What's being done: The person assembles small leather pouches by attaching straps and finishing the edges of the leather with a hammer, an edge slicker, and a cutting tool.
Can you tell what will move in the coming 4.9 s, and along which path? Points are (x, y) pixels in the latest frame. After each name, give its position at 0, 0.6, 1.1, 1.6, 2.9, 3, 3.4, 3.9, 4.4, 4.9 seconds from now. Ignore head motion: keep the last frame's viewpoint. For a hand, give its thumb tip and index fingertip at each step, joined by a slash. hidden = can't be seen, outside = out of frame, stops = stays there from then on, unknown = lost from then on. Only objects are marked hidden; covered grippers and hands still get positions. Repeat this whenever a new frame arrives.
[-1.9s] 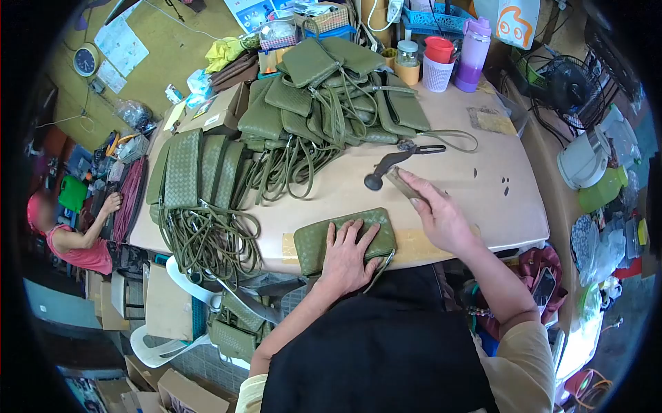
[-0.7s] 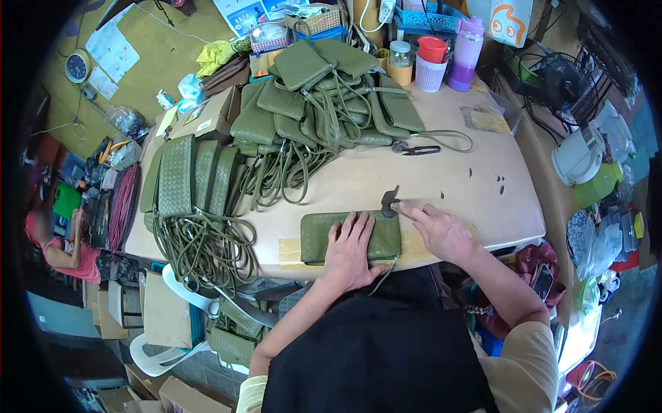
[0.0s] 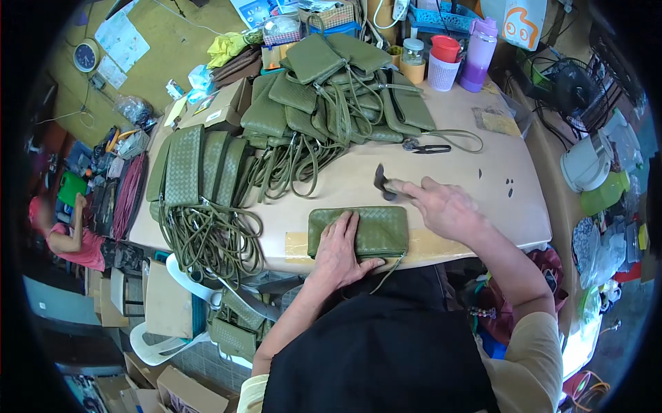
olive green woven leather pouch with strap: (358, 231) (358, 232) (357, 232) (358, 236) (358, 232) (359, 232) (359, 230) (361, 232) (302, 200) (343, 219)
hammer with wooden handle: (405, 191) (377, 190) (354, 204) (327, 210) (340, 190) (361, 198) (381, 186) (427, 203) (442, 192) (418, 223)
left hand: (382, 263)/(355, 214) (368, 260)/(336, 214) (355, 261)/(329, 221) (350, 262)/(326, 230) (352, 262)/(339, 225) (351, 261)/(338, 225) (347, 253)/(337, 224) (316, 237)/(304, 236) (341, 244)/(342, 244) (373, 240)/(372, 216)
right hand: (420, 208)/(397, 191) (401, 205)/(370, 189) (379, 216)/(346, 205) (344, 217)/(317, 210) (373, 205)/(339, 191) (376, 210)/(346, 197) (398, 202)/(373, 188) (437, 216)/(422, 195) (449, 209)/(448, 181) (432, 234)/(418, 205)

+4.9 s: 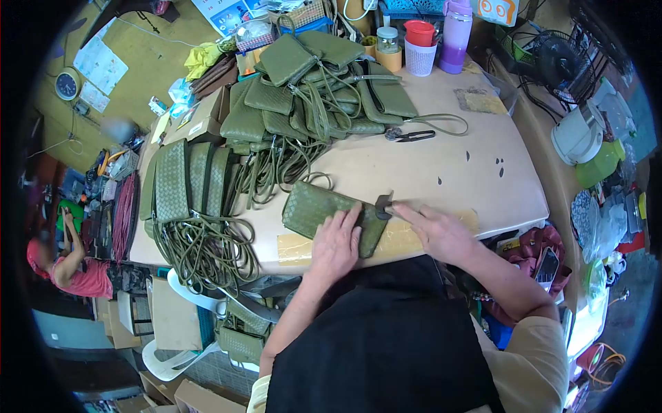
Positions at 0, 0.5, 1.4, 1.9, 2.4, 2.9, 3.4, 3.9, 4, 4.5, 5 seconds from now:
olive green woven leather pouch with strap: (331, 217) (340, 221) (373, 222) (375, 221) (376, 222) (377, 222) (377, 221) (379, 222) (379, 221) (378, 223) (372, 222)
hammer with wooden handle: (405, 214) (407, 214) (429, 180) (422, 205) (385, 180) (360, 166) (373, 169) (395, 185) (412, 181) (450, 216) (398, 161)
left hand: (363, 235)/(359, 210) (322, 253)/(308, 214) (399, 239)/(385, 207) (390, 236)/(376, 200) (360, 226)/(346, 199) (362, 225)/(342, 198) (364, 222)/(341, 199) (364, 223)/(344, 197) (363, 223)/(346, 196) (364, 223)/(349, 194) (323, 224)/(326, 214)
right hand: (421, 223)/(402, 195) (421, 231)/(401, 205) (444, 194)/(424, 164) (441, 219)/(416, 194) (407, 201)/(380, 175) (378, 180)/(346, 161) (385, 177)/(359, 160) (403, 195)/(381, 177) (424, 193)/(405, 171) (461, 230)/(445, 206) (400, 176)/(385, 157)

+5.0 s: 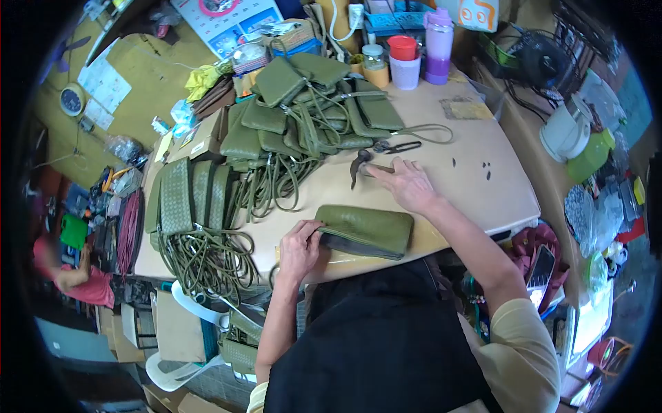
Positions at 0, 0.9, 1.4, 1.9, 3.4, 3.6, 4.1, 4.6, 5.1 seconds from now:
olive green woven leather pouch with strap: (363, 230) (345, 237) (362, 231) (360, 225) (353, 227) (361, 222) (361, 221) (356, 218) (354, 220)
black thread snips: (403, 147) (403, 147) (403, 147) (403, 147) (403, 147) (403, 147) (404, 158) (378, 191) (339, 240)
left hand: (317, 234)/(320, 224) (326, 255)/(322, 238) (327, 258)/(327, 238) (324, 255)/(319, 230) (321, 245)/(317, 238) (321, 245)/(318, 237) (321, 239)/(320, 234) (320, 245)/(317, 230) (323, 249)/(319, 233)
right hand: (388, 186)/(373, 169) (362, 234)/(360, 222) (329, 247)/(327, 235) (338, 236)/(339, 230) (350, 223)/(355, 227) (386, 178)/(392, 183) (404, 157)/(409, 150) (384, 178)/(382, 167) (337, 248)/(341, 231)

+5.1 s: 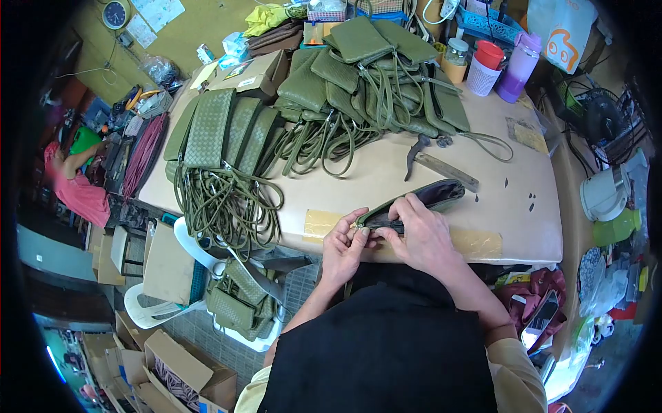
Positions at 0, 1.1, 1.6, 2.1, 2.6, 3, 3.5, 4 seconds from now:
olive green woven leather pouch with strap: (410, 209) (407, 209) (414, 209) (398, 223) (401, 225) (397, 224) (404, 207) (411, 230)
black thread snips: (391, 225) (475, 166) stops
left hand: (367, 229)/(365, 210) (360, 222)/(368, 210) (376, 242)/(373, 224) (342, 234)/(338, 210) (355, 223)/(352, 213) (358, 229)/(347, 208) (366, 226)/(363, 205) (376, 234)/(375, 225)
right hand: (385, 232)/(396, 217) (409, 222)/(397, 205) (372, 236)/(373, 229) (471, 200)/(482, 197) (548, 197)/(555, 190) (374, 224)/(378, 216) (382, 225)/(389, 220) (446, 143)/(443, 133)

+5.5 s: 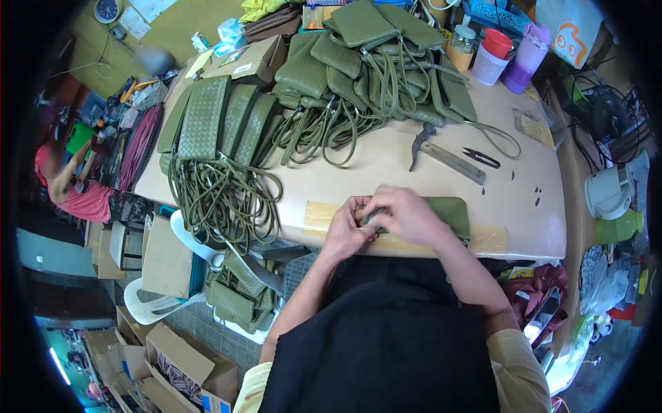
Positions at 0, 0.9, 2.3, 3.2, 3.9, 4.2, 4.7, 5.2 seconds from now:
olive green woven leather pouch with strap: (418, 220) (417, 218) (415, 216) (415, 216) (415, 217) (417, 216) (406, 209) (403, 211)
small dark edge slicker: (372, 215) (385, 207) (401, 207) (403, 212) (403, 213) (403, 214) (418, 218) (406, 202)
left hand: (378, 223)/(371, 205) (379, 224)/(370, 206) (380, 221)/(373, 205) (379, 224)/(367, 211) (378, 224)/(365, 212) (379, 222)/(371, 212) (380, 225)/(381, 210) (391, 249)/(400, 228)
right hand: (375, 224)/(371, 216) (390, 215)/(386, 207) (404, 210)/(397, 201) (394, 221)/(398, 215) (394, 217)/(400, 209) (400, 223)/(403, 213) (416, 227)/(421, 214) (402, 211)/(407, 206)

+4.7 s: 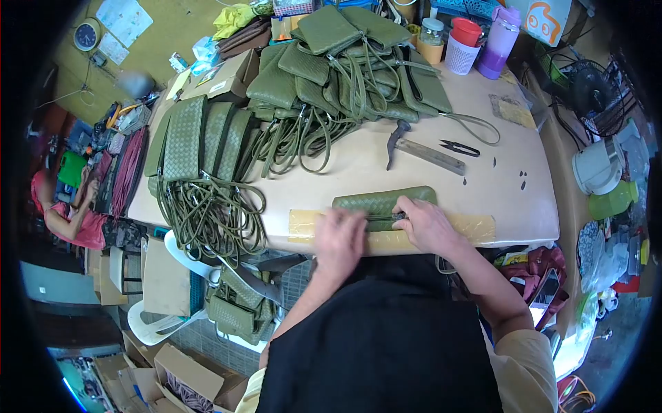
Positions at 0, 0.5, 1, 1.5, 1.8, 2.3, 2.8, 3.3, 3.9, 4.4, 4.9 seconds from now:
olive green woven leather pouch with strap: (385, 208) (383, 210) (385, 209) (385, 212) (388, 211) (388, 213) (392, 166) (396, 197) (396, 207) (398, 207) (402, 206)
small dark edge slicker: (399, 216) (385, 201) hidden hidden hidden (479, 193) (512, 171) (461, 193) (411, 213) (384, 213) (360, 215)
left hand: (361, 227)/(360, 211) (375, 248)/(382, 227) (377, 250)/(381, 224) (375, 256)/(392, 225) (374, 256)/(392, 224) (409, 241)/(435, 218) (342, 197)/(324, 186) (363, 252)/(361, 233) (362, 227)/(358, 219) (361, 225)/(354, 208) (363, 225)/(351, 208)
right hand: (398, 224)/(401, 211) (381, 210)/(386, 205) (399, 234)/(404, 224) (428, 233)/(432, 224) (442, 227)/(446, 219) (472, 199)/(477, 192) (508, 173)/(508, 164) (400, 216)/(400, 200) (401, 222)/(401, 220) (383, 218)/(379, 211) (364, 222)/(358, 218)

